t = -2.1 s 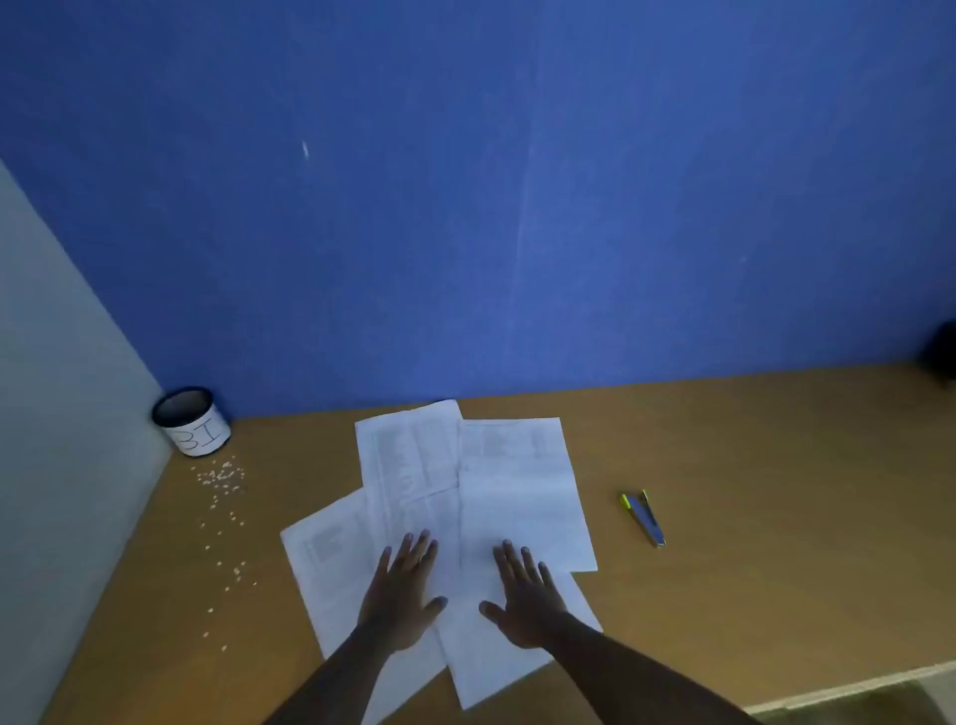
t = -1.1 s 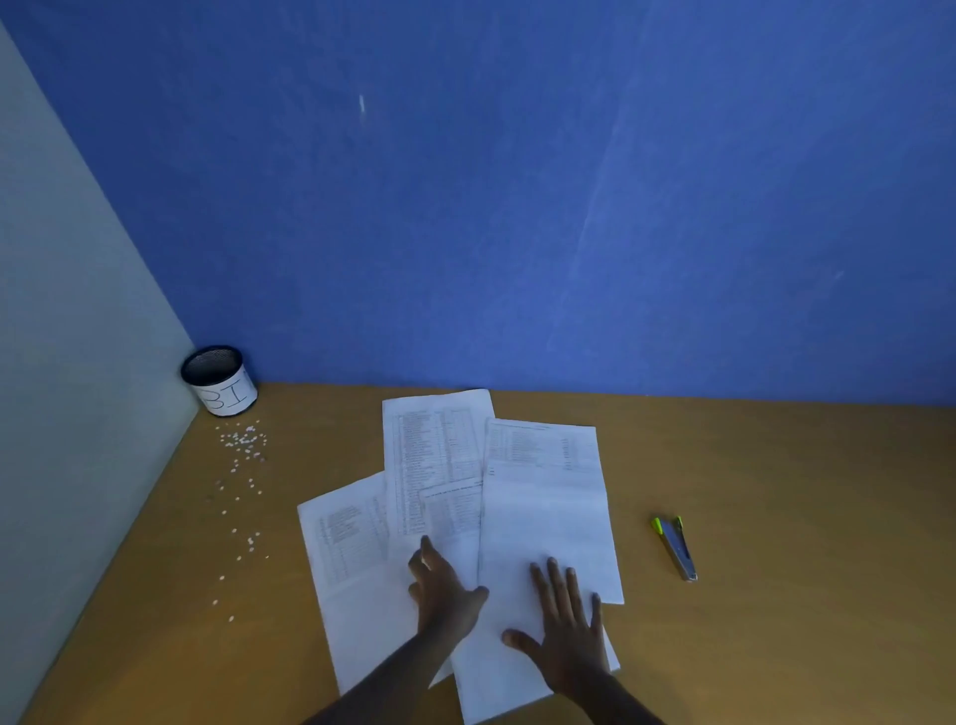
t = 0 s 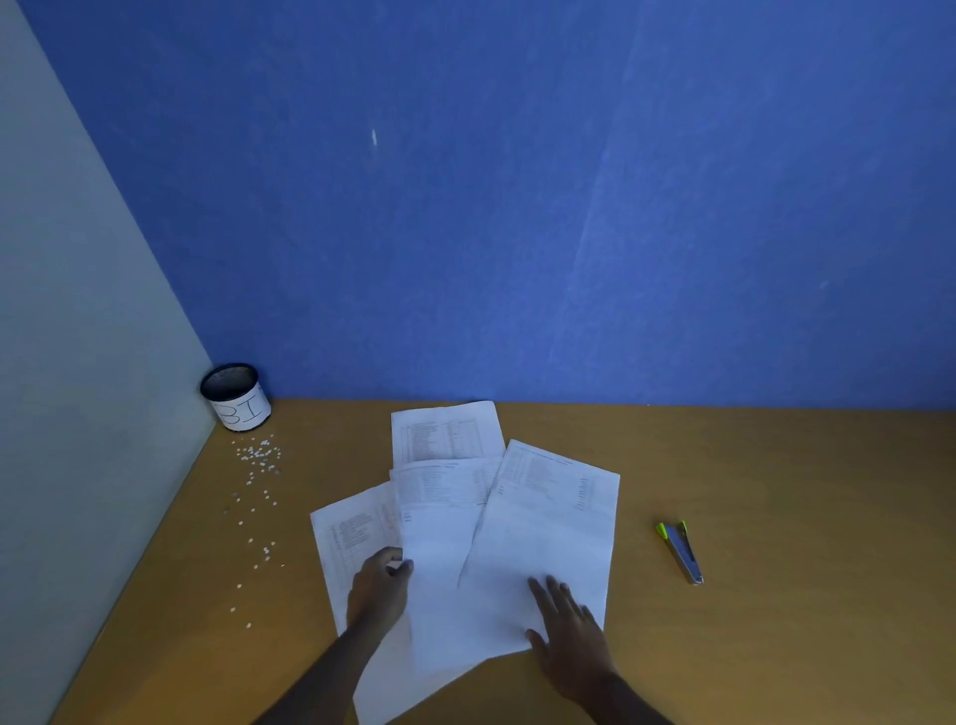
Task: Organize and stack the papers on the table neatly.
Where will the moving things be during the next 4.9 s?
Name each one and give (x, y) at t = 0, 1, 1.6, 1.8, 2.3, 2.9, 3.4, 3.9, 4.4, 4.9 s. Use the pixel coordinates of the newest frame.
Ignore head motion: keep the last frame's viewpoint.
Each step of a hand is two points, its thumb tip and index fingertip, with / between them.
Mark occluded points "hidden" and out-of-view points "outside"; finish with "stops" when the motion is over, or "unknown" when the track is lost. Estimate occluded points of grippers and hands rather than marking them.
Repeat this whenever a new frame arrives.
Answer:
printed sheet with full-page table: (447, 437) (447, 437) (447, 437) (447, 437) (447, 437) (447, 437) (447, 437) (447, 437) (454, 468) (501, 508)
mostly blank printed sheet: (541, 538) (465, 538) (462, 543) (476, 559) (502, 582) (512, 581) (485, 587) (439, 562) (415, 563) (411, 575)
white printed sheet: (439, 546) (396, 488) hidden hidden hidden hidden hidden hidden hidden hidden
white printed sheet: (373, 583) (373, 583) (373, 583) (373, 583) (375, 590) (376, 589) (374, 582) (338, 530) stops
left hand: (411, 558)/(408, 558) (417, 531)/(410, 532) (420, 565)/(407, 545) (437, 570)/(416, 544) (421, 588)/(373, 578) (406, 615)/(302, 607) (366, 598)/(352, 589) (396, 584)/(379, 575) (372, 591)/(353, 579) (365, 598)/(351, 580)
right hand: (526, 624)/(534, 579) (506, 669)/(467, 639) (510, 569)/(540, 561) (517, 578)/(520, 585) (547, 605)/(561, 585) (559, 600)/(568, 576) (536, 588)/(540, 571) (488, 557)/(494, 545) (496, 551)/(498, 532) (543, 579)/(567, 541)

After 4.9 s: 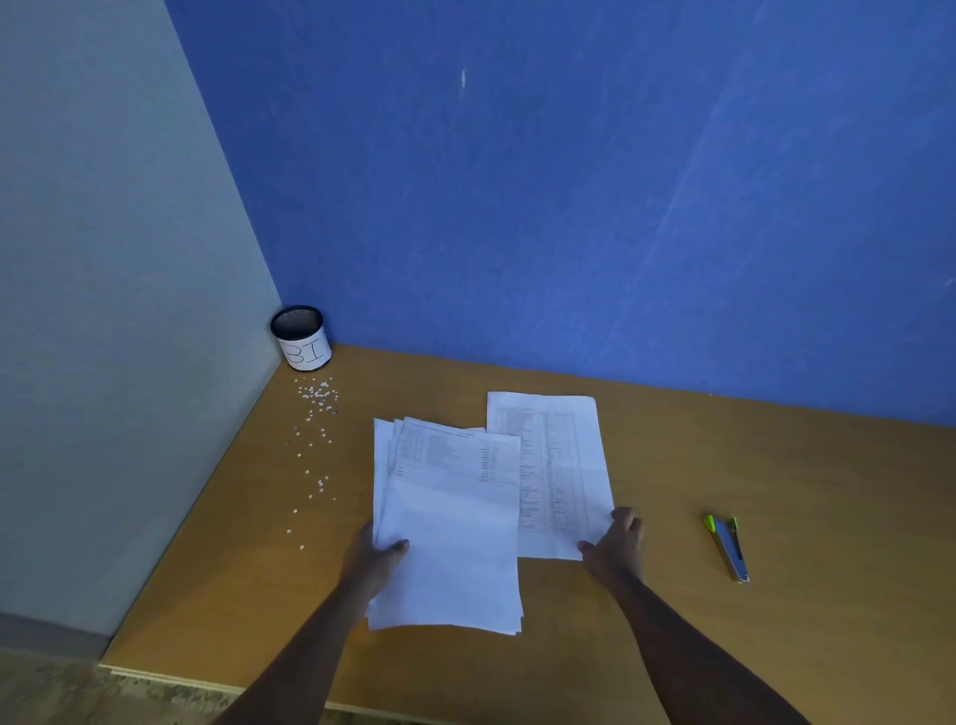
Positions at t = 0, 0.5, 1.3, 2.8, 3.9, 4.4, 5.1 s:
printed sheet with full-page table: (553, 475) (559, 502) (579, 523) (590, 547) (609, 518) (611, 512) (618, 512)
mostly blank printed sheet: (453, 526) (437, 521) (474, 526) hidden hidden hidden hidden
white printed sheet: (382, 472) (361, 475) (422, 468) hidden hidden hidden hidden
left hand: (408, 540)/(396, 522) (393, 542)/(380, 527) (459, 533)/(443, 522) (518, 513)/(506, 491) (519, 467)/(508, 448) (528, 463)/(517, 443) (534, 475)/(523, 460)
right hand: (581, 551)/(609, 518) (613, 564)/(623, 540) (627, 571)/(638, 534) (617, 516)/(606, 501) (630, 501)/(617, 494) (641, 503)/(628, 478) (644, 517)/(629, 495)

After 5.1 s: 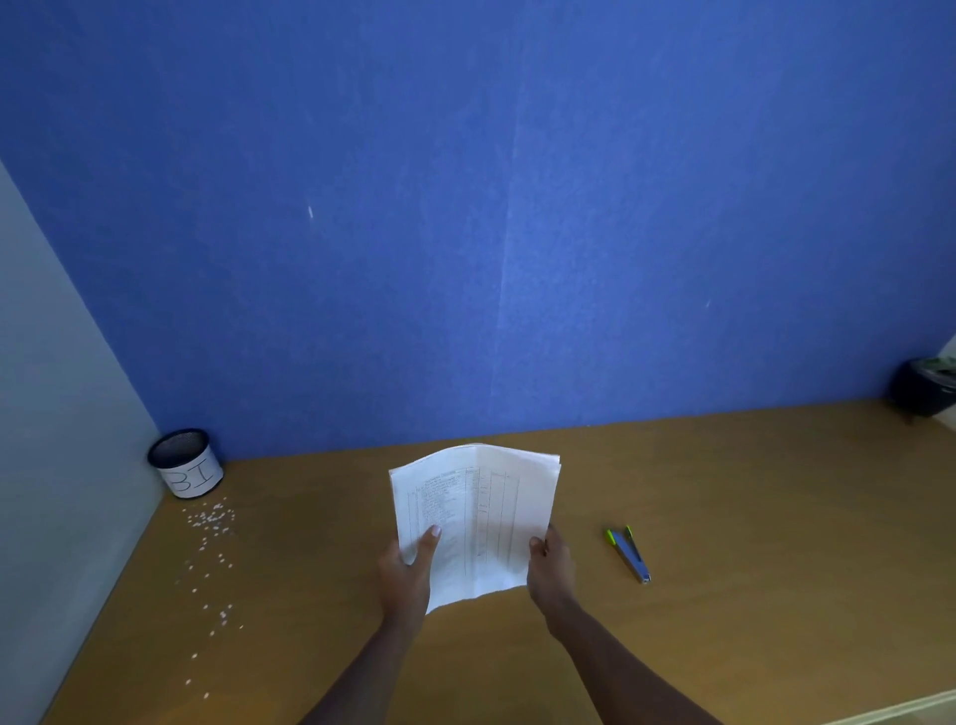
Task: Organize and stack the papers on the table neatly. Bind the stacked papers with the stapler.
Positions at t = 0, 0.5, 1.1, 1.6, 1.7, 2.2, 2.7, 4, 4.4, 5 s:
printed sheet with full-page table: (475, 523) (474, 506) (494, 472) (494, 482) (492, 482) (469, 499) (462, 522) (464, 533) (462, 533) (441, 517)
blue and green stapler: (629, 553) (629, 553) (626, 543) (617, 541) (607, 539) (595, 483) (552, 496) (548, 534) (556, 528) (587, 502)
left hand: (438, 531)/(426, 521) (436, 486)/(428, 481) (457, 451)/(452, 446) (457, 455)/(451, 447) (455, 457)/(448, 448) (433, 482)/(426, 476) (425, 520)/(417, 510) (434, 547)/(422, 533) (429, 532)/(415, 522) (408, 499)/(397, 493)
right hand: (542, 543)/(527, 526) (541, 506)/(530, 506) (622, 569)/(638, 544) (618, 562)/(628, 553) (604, 560)/(610, 559) (561, 481)/(583, 490) (522, 503)/(515, 503) (523, 527)/(517, 530) (532, 521)/(523, 527) (571, 470)/(565, 490)

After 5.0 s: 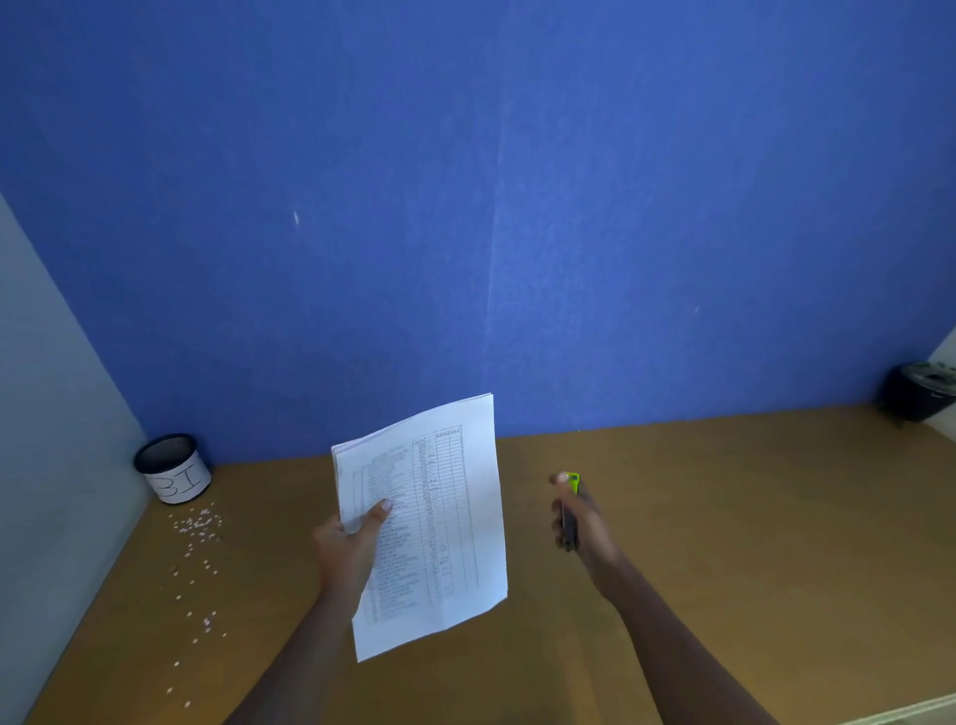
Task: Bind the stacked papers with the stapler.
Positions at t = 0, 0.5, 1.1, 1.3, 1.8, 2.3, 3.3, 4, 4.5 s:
printed sheet with full-page table: (424, 523) (427, 520) (430, 510) (432, 504) (437, 499) (434, 505) (435, 488) (423, 482) (423, 497)
blue and green stapler: (569, 508) (575, 491) (560, 436) (562, 427) (567, 427) (575, 421) (559, 408) (569, 435) (573, 563)
left hand: (391, 505)/(380, 499) (394, 496)/(385, 492) (399, 478)/(386, 479) (399, 473)/(390, 474) (403, 466)/(393, 464) (401, 471)/(389, 472) (399, 457)/(387, 447) (389, 457)/(375, 453) (390, 479)/(378, 466)
right hand: (554, 475)/(549, 496) (583, 447)/(570, 465) (533, 435)/(542, 425) (534, 423)/(544, 415) (534, 429)/(549, 412) (535, 423)/(544, 413) (528, 412)/(536, 403) (543, 443)/(556, 425) (559, 581)/(576, 555)

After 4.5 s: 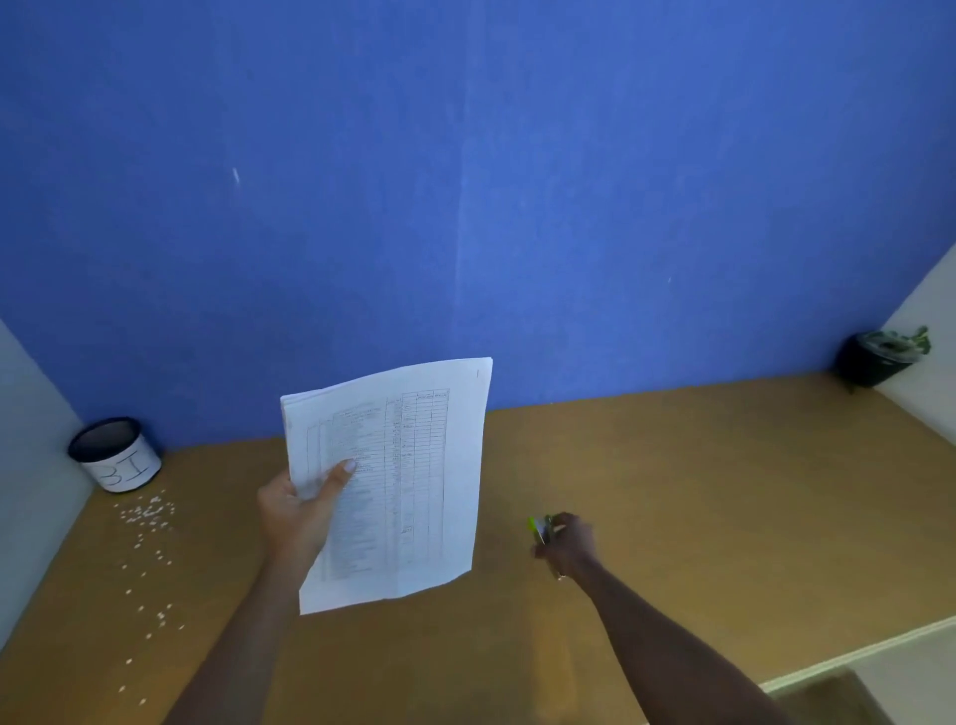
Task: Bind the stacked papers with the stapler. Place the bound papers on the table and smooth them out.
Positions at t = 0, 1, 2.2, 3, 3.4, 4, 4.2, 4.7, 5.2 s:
printed sheet with full-page table: (388, 481) (394, 488) (406, 460) (394, 434) (393, 435) (379, 432) (364, 424) (416, 456) (458, 469)
blue and green stapler: (545, 540) (544, 562) stops
left hand: (352, 464)/(338, 451) (363, 475)/(351, 458) (380, 401)/(398, 392) (360, 383)/(381, 391) (338, 379)/(377, 391) (315, 362)/(351, 381) (286, 347)/(319, 354) (399, 453)/(376, 417) (417, 515)/(405, 503)
right hand: (531, 556)/(547, 529) (501, 443)/(495, 436) (408, 429)/(389, 408) (400, 453)/(368, 410) (402, 460)/(367, 416) (434, 492)/(417, 431) (455, 530)/(436, 484) (498, 527)/(474, 524) (524, 523)/(508, 517)

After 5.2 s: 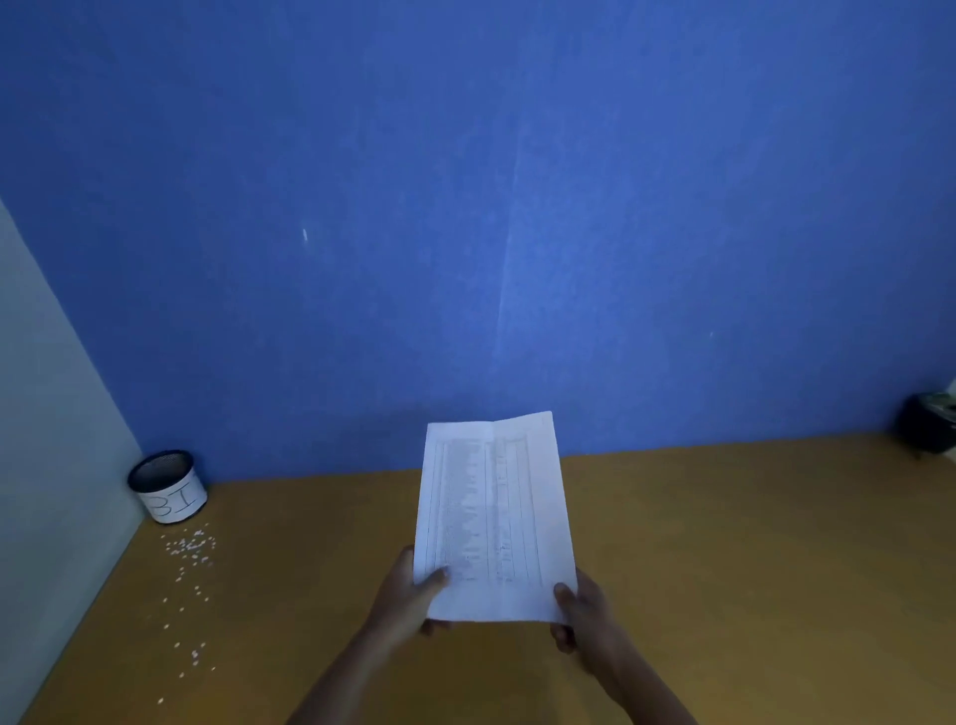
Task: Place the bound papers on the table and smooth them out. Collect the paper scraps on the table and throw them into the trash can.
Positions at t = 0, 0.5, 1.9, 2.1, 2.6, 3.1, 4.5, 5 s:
printed sheet with full-page table: (494, 520) (477, 532) (466, 535) stops
left hand: (453, 567)/(441, 553) (447, 565)/(436, 553) (463, 599)/(437, 568) (463, 593)/(439, 559) (417, 600)/(388, 563) (279, 693)/(233, 657) (127, 686)/(123, 654) (120, 686)/(120, 650)
right hand: (562, 583)/(545, 576) (543, 568)/(545, 560) (495, 616)/(506, 568) (497, 611)/(504, 562) (433, 619)/(430, 569) (307, 698)/(297, 635) (179, 663)/(188, 632) outside

